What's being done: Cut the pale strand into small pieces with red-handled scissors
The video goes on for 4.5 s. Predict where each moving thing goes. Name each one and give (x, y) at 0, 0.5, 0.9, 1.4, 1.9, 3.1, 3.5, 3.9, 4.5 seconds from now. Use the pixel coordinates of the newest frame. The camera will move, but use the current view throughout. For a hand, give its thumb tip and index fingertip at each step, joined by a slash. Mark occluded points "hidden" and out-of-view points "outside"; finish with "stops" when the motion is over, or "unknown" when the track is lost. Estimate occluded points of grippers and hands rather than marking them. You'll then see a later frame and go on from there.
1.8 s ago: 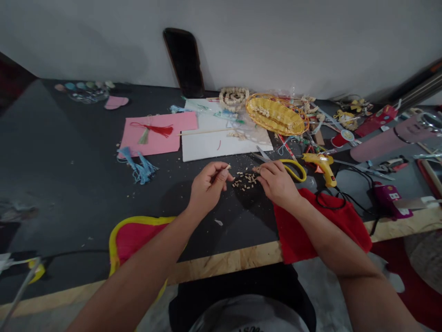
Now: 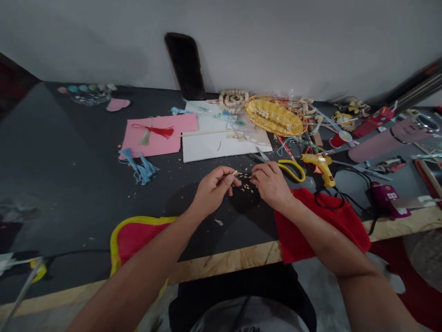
short pale strand: (235, 172) (245, 184) (247, 186) (247, 189) (247, 190) (247, 190) (242, 182) (230, 167) (228, 166)
left hand: (235, 176)/(237, 176) (244, 186)/(246, 188) (246, 188)/(247, 192) (247, 191)/(246, 199) (246, 192)/(247, 196) (246, 193)/(246, 197) (242, 185)/(244, 189) (231, 171)/(233, 170) (229, 169)/(232, 171)
right hand: (252, 178)/(251, 181) (251, 185)/(249, 181) (249, 187)/(250, 183) (248, 191)/(247, 191) (249, 190)/(249, 191) (248, 192)/(248, 191) (254, 183)/(250, 181) (277, 175)/(281, 161) (279, 171)/(281, 153)

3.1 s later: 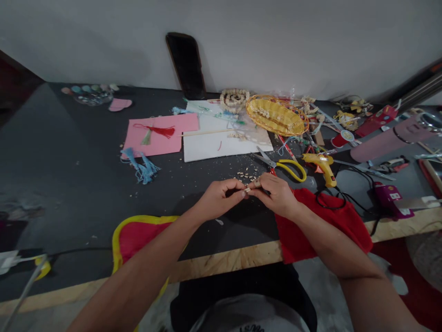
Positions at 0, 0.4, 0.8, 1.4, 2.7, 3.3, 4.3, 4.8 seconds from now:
scissors with red and yellow handles: (276, 166) (276, 166) (275, 165) (277, 156) (248, 185) stops
short pale strand: (247, 190) (243, 182) (230, 167) (229, 166) (234, 174) (236, 176) stops
left hand: (247, 193)/(247, 196) (243, 185)/(244, 188) (232, 171)/(234, 169) (230, 169)/(233, 171) (235, 175)/(235, 183) (237, 180)/(232, 184) (237, 178)/(233, 181) (239, 181)/(234, 186)
right hand: (249, 192)/(249, 191) (255, 183)/(250, 181) (278, 175)/(282, 161) (280, 171)/(282, 153) (245, 203)/(244, 173) (245, 207)/(243, 174) stops

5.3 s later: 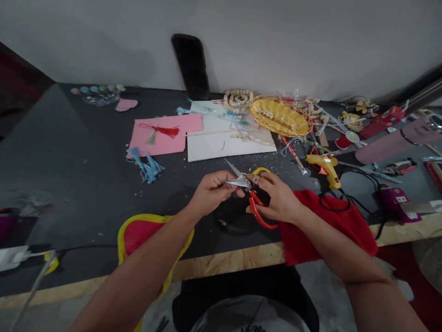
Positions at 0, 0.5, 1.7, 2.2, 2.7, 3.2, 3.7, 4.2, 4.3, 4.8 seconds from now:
left hand: (241, 185)/(238, 189) (241, 181)/(237, 184) (240, 180)/(240, 188) (239, 181)/(238, 188) (241, 181)/(239, 189) (240, 180)/(239, 187) (240, 181)/(239, 185) (239, 181)/(238, 185) (239, 181)/(238, 186) (242, 176)/(240, 177)
right hand: (247, 209)/(246, 176) (247, 206)/(247, 175) (250, 211)/(255, 202) (248, 214)/(246, 184) (247, 211)/(245, 179) (245, 213)/(245, 194) (250, 212)/(247, 178) (251, 212)/(253, 196) (252, 212)/(252, 195) (256, 192)/(251, 170)

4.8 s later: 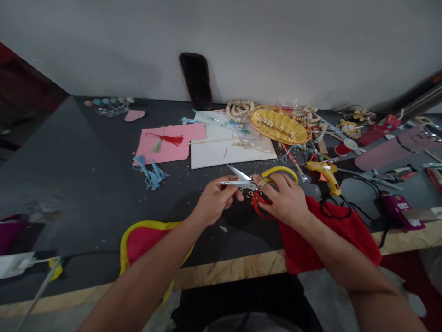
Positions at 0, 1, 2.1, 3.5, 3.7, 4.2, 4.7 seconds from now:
scissors with red and yellow handles: (258, 186) (275, 169) stops
short pale strand: (240, 184) (231, 174) (232, 174) (232, 175) (235, 176) (251, 191) (251, 194)
left hand: (244, 183)/(241, 184) (236, 177)/(236, 176) (236, 178)/(235, 177) (237, 178)/(236, 177) (239, 179)/(238, 179) (252, 193)/(252, 198) (253, 195)/(251, 204)
right hand: (257, 198)/(253, 177) (272, 183)/(275, 162) (264, 187)/(264, 189) (260, 186)/(261, 187) (259, 186)/(259, 186) (256, 191)/(254, 193) (254, 194)/(253, 193)

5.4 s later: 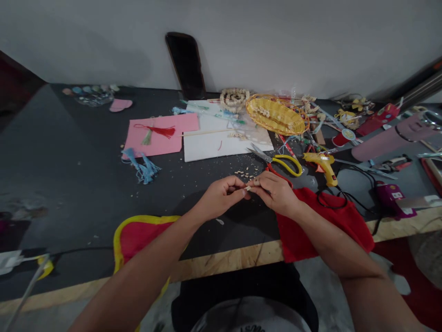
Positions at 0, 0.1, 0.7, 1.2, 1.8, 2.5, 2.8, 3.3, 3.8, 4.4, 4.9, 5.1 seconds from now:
scissors with red and yellow handles: (271, 161) (271, 161) (271, 161) (271, 161) (261, 170) (250, 182) (250, 183) stops
short pale strand: (247, 188) (247, 188) (243, 182) (227, 164) (226, 163) (235, 172) (235, 172) (236, 175) (235, 173) (237, 176) stops
left hand: (248, 192)/(247, 194) (248, 192)/(246, 194) (243, 185)/(242, 190) (230, 169)/(228, 172) (230, 168)/(229, 170) (237, 174)/(235, 178) (236, 175)/(236, 180) (238, 180)/(233, 187) (239, 177)/(234, 181) (240, 180)/(234, 185) (238, 184)/(234, 186) (239, 184)/(234, 187)
right hand: (251, 189)/(248, 190) (251, 189)/(248, 190) (255, 183)/(250, 186) (274, 173)/(275, 160) (257, 192)/(262, 156) (246, 205)/(244, 172) (246, 202)/(245, 173) (245, 206)/(243, 174) (245, 203)/(245, 173) (246, 205)/(245, 176) (246, 209)/(244, 174) (245, 209)/(243, 175)

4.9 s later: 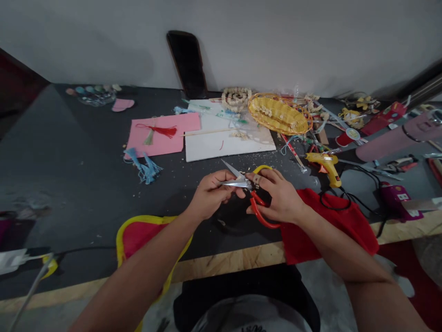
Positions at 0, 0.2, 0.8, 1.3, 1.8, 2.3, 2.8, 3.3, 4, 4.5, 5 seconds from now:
scissors with red and yellow handles: (252, 186) (252, 186) (252, 190) (253, 190) (251, 190) (251, 193) (260, 178) (271, 165) stops
short pale strand: (240, 179) (240, 179) (239, 178) (239, 180) (238, 183) (237, 180) (232, 172) (231, 169) (227, 165) (225, 165) (243, 181)
left hand: (240, 185)/(235, 186) (241, 185)/(236, 188) (240, 182)/(237, 188) (238, 183)/(236, 189) (243, 188)/(234, 193) (241, 186)/(235, 194) (238, 174)/(237, 179) (237, 173)/(236, 174) (232, 169)/(230, 168) (231, 168)/(230, 168) (247, 182)/(246, 186)
right hand: (247, 210)/(246, 175) (247, 210)/(245, 176) (247, 212)/(246, 181) (248, 215)/(243, 182) (247, 211)/(244, 178) (247, 217)/(242, 183) (255, 199)/(255, 170) (265, 180)/(268, 156) (256, 178)/(249, 177) (250, 181)/(249, 183) (254, 183)/(252, 183)

